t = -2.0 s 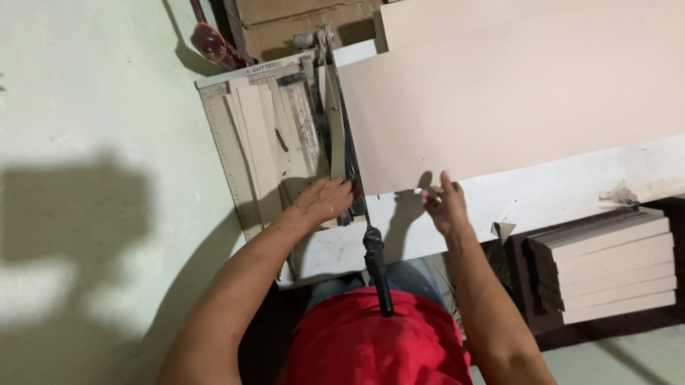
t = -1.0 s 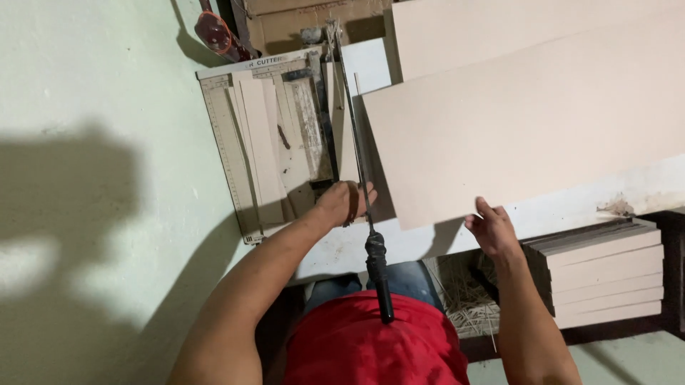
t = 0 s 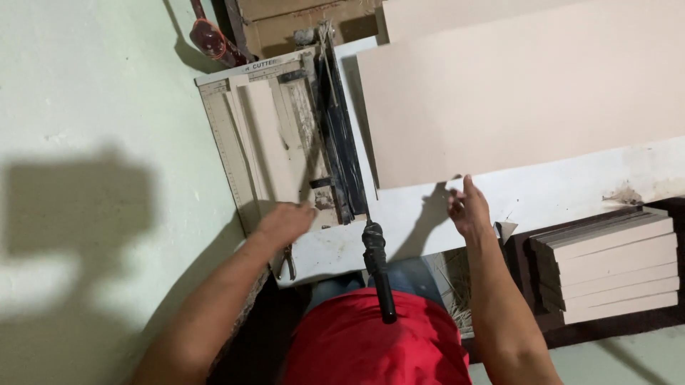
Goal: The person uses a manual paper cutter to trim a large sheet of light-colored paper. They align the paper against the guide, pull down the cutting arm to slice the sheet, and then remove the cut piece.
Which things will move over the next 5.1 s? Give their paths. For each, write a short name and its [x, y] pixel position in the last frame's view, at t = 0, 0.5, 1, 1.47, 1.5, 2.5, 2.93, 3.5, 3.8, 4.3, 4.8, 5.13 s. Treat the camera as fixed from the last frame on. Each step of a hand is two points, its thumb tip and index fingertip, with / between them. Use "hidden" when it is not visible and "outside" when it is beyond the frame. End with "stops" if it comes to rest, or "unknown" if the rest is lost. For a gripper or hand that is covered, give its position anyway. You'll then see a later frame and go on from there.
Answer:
large beige paper sheet: [530, 94] [527, 92] [516, 118] [518, 126] [518, 126] [477, 101] [490, 101] [490, 101] [490, 101] [504, 117] [494, 105] [518, 106]
beige paper strip: [270, 144] [257, 133] [251, 137] [251, 137] [251, 137] [251, 137] [251, 137] [251, 137] [251, 137] hidden hidden hidden
beige paper strip: hidden hidden hidden hidden hidden hidden hidden [338, 127] [342, 128] [254, 136] stops
left hand: [295, 220]/[301, 223] [308, 198]/[304, 190] [337, 171]/[329, 160] [342, 172]/[332, 156] [342, 172]/[332, 156] [344, 179]/[336, 133] [346, 182]/[335, 131] [344, 182]/[336, 133] [346, 173]/[351, 173] [279, 202]/[285, 199] [349, 187]/[336, 138] [347, 187]/[338, 137]
right hand: [467, 175]/[469, 185] [454, 168]/[458, 178] [446, 198]/[451, 207] [454, 209]/[458, 218] [450, 208]/[455, 217] [386, 182]/[380, 199] [385, 219]/[386, 210] [369, 259]/[380, 222] [400, 217]/[398, 209] [431, 195]/[434, 200] [402, 185]/[401, 203] [362, 255]/[376, 216]

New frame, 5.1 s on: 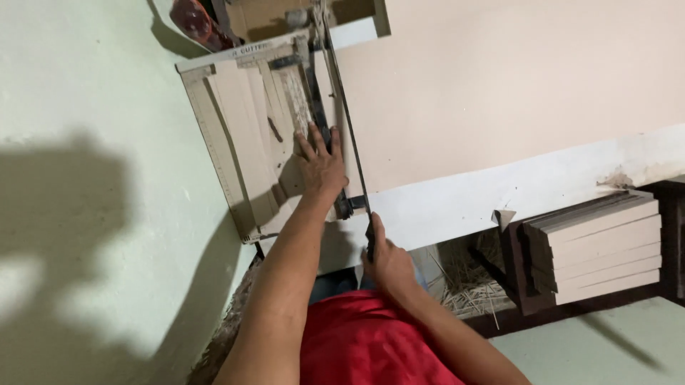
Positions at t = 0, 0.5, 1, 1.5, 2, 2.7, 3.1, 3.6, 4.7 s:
large beige paper sheet: [514, 91] [514, 91] [514, 91] [535, 89] [509, 101] [520, 96] [520, 96] [522, 106] [505, 87]
beige paper strip: [337, 120] [337, 120] [338, 115] [248, 129] [240, 132] [240, 132] [240, 132] hidden hidden
beige paper strip: hidden hidden hidden hidden hidden [338, 123] [335, 123] [246, 127] [245, 123]
left hand: [344, 180]/[332, 127] [345, 178]/[332, 128] [358, 176]/[350, 147] [291, 209]/[291, 210] [350, 178]/[335, 130] [346, 181]/[333, 128] [338, 199]/[347, 188] [289, 196]/[292, 191] [346, 175]/[332, 123]
right hand: [364, 250]/[376, 209] [370, 243]/[376, 210] [365, 258]/[385, 210] [449, 166]/[451, 175] [417, 173]/[416, 188] [369, 247]/[376, 210] [403, 222]/[394, 201] [448, 174]/[445, 184] [373, 248]/[379, 212]

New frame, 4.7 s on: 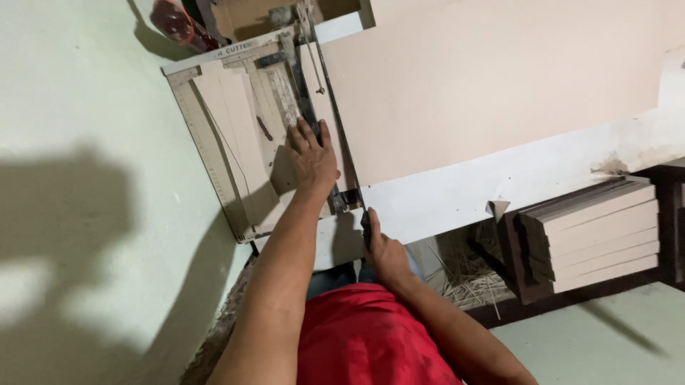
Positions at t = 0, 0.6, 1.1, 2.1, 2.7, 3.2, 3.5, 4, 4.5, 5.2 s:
large beige paper sheet: [492, 81] [492, 81] [500, 91] [479, 85] [479, 85] [493, 90] [476, 92] [473, 86] [473, 86] [481, 82]
beige paper strip: [323, 109] [331, 116] [243, 131] [241, 126] [241, 126] hidden hidden hidden hidden hidden
beige paper strip: hidden hidden hidden [333, 112] [328, 113] [239, 128] [240, 127] [240, 127] [240, 127] hidden
beige paper strip: hidden hidden hidden hidden hidden hidden hidden hidden [326, 110] [281, 137]
left hand: [340, 175]/[324, 124] [346, 178]/[350, 154] [280, 202]/[284, 200] [354, 172]/[323, 122] [349, 179]/[357, 153] [272, 205]/[280, 202] [314, 173]/[319, 145] [340, 176]/[324, 127] [341, 175]/[325, 124] [320, 208]/[315, 217]
right hand: [370, 247]/[374, 211] [402, 204]/[389, 199] [442, 171]/[445, 180] [350, 265]/[374, 208] [379, 244]/[388, 207] [443, 165]/[443, 174] [416, 170]/[419, 182] [362, 248]/[374, 198] [368, 238]/[373, 207] [444, 151]/[454, 164]

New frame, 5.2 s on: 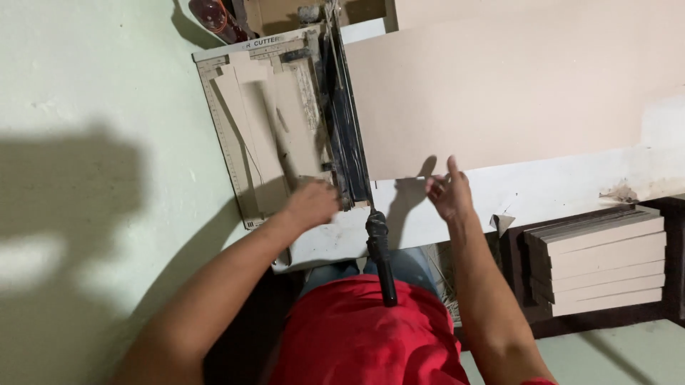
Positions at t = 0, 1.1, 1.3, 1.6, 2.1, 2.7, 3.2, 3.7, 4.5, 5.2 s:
large beige paper sheet: [495, 94] [481, 99] [481, 99] [481, 99] [487, 106] [465, 99] [473, 98] [473, 98] [454, 102] [465, 104]
beige paper strip: [295, 128] [256, 115] [256, 115] [256, 115] hidden hidden hidden hidden hidden hidden
beige paper strip: hidden [346, 105] [346, 105] [344, 107] [259, 115] [250, 116] [250, 116] hidden hidden hidden
beige paper strip: hidden hidden hidden hidden hidden hidden [343, 106] [345, 118] [261, 119] [261, 119]
left hand: [325, 202]/[320, 209] [349, 173]/[338, 122] [350, 174]/[338, 123] [328, 165]/[357, 155] [274, 195]/[285, 181] [356, 171]/[338, 119] [350, 170]/[340, 120] [345, 165]/[346, 165] [351, 171]/[338, 126] [350, 173]/[338, 125]
right hand: [451, 158]/[461, 173] [361, 250]/[379, 207] [373, 243]/[378, 206] [383, 234]/[393, 200] [452, 168]/[450, 179] [408, 168]/[406, 193] [374, 239]/[381, 205] [414, 197]/[415, 195] [419, 172]/[414, 191] [372, 246]/[377, 210]

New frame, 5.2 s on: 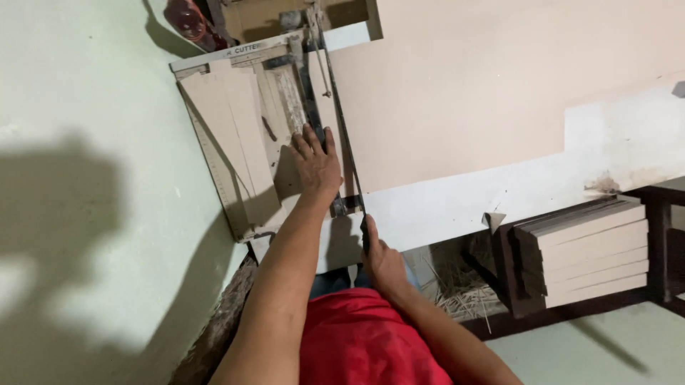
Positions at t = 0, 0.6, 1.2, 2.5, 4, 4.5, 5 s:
large beige paper sheet: [449, 105] [449, 105] [449, 105] [510, 106] [432, 96] stops
beige paper strip: [330, 118] [330, 118] [262, 131] [237, 118] [233, 123] stops
left hand: [339, 178]/[324, 130] [337, 180]/[323, 132] [305, 211]/[302, 214] [273, 176]/[226, 155] [332, 173]/[317, 131] [335, 173]/[318, 120] [334, 172]/[320, 120]
right hand: [366, 251]/[369, 215] [366, 247]/[366, 212] [416, 223]/[415, 206] [614, 56]/[633, 20] [417, 168]/[418, 175] [377, 203]/[380, 192] [363, 241]/[370, 210]

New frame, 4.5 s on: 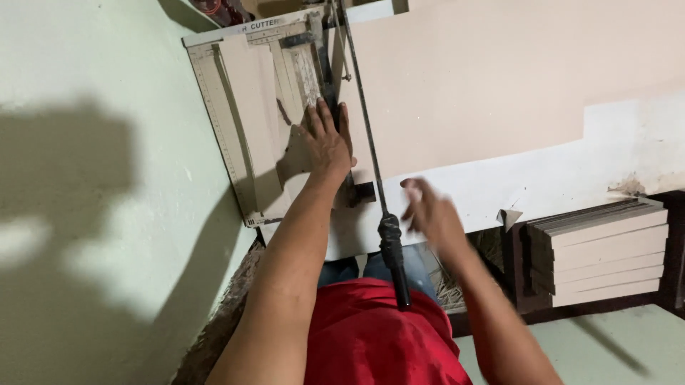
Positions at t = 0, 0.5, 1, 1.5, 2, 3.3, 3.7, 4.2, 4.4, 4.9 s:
large beige paper sheet: [460, 91] [460, 91] [460, 91] [460, 91] [460, 91] [460, 91] [478, 91] [454, 100] [456, 100] [458, 96]
cutter blade arm with black handle: [386, 214] [378, 205] [380, 201] [382, 212] stops
beige paper strip: hidden [350, 99] [350, 99] [348, 101] [348, 104] [320, 133] [242, 108] [269, 102] [272, 101] [248, 106]
left hand: [355, 161]/[341, 105] [353, 160]/[343, 104] [353, 159]/[342, 105] [358, 143]/[342, 161] [371, 167]/[361, 188] [337, 233]/[332, 229] [276, 194]/[276, 198] [274, 185]/[276, 176] [277, 155]/[248, 136] [275, 156]/[242, 150]
right hand: [399, 197]/[403, 185] [379, 233]/[388, 202] [377, 234]/[386, 201] [397, 167]/[388, 149] [370, 177]/[361, 161] [409, 197]/[392, 193] [463, 157]/[464, 168] [435, 163]/[431, 175] stops

